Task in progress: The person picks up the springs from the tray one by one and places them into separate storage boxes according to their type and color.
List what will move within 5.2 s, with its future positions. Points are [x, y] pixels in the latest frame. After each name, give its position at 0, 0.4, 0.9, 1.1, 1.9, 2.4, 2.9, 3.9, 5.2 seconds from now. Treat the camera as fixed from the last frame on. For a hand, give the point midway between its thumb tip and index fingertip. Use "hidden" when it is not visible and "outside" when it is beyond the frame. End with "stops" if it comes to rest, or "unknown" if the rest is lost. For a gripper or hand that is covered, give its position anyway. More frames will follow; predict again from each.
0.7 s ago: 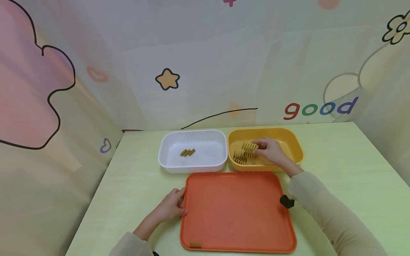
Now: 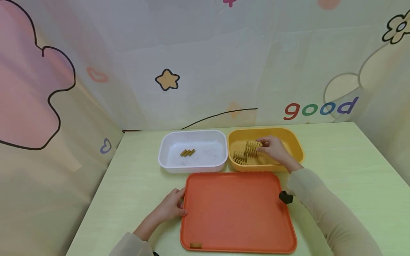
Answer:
right hand: [255, 144] [257, 143] [259, 142] [260, 142] [259, 143] [260, 144] [263, 144] [262, 147] [263, 160]

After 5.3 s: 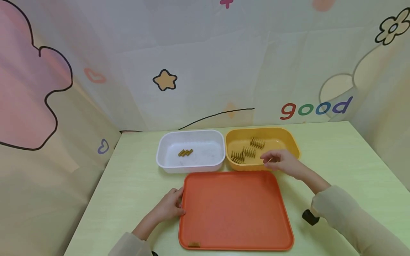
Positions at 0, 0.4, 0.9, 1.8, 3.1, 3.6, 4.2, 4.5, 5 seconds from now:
left hand: [189, 193] [189, 193] [189, 193] [189, 193] [189, 193] [191, 195] [197, 204] [198, 210] [198, 220]
right hand: [260, 160] [262, 164] [264, 170] [269, 176] [273, 180] stops

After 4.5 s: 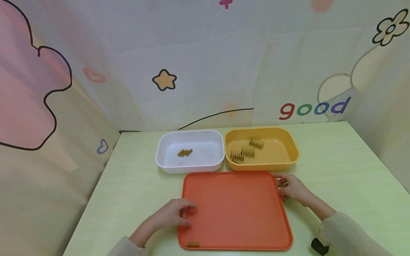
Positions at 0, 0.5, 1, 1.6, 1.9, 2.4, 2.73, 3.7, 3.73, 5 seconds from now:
small yellow spring: [193, 244] [193, 244] [193, 244] [193, 244] [193, 243] [195, 240] [196, 240] [198, 228] [198, 227] [201, 197]
left hand: [197, 210] [197, 220] [197, 226] [196, 231] [195, 231] [195, 232] [195, 232] [197, 221] [197, 220] [203, 194]

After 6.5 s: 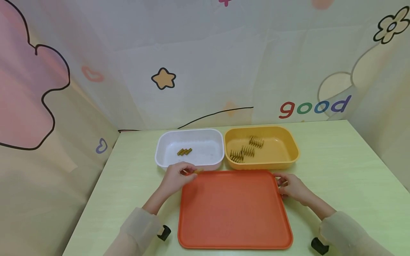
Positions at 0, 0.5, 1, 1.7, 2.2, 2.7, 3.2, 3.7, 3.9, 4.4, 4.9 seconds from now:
small yellow spring: [198, 171] [197, 165] [197, 158] [195, 152] [195, 150] [195, 149] stops
left hand: [200, 170] [199, 165] [198, 158] [196, 153] [197, 150] stops

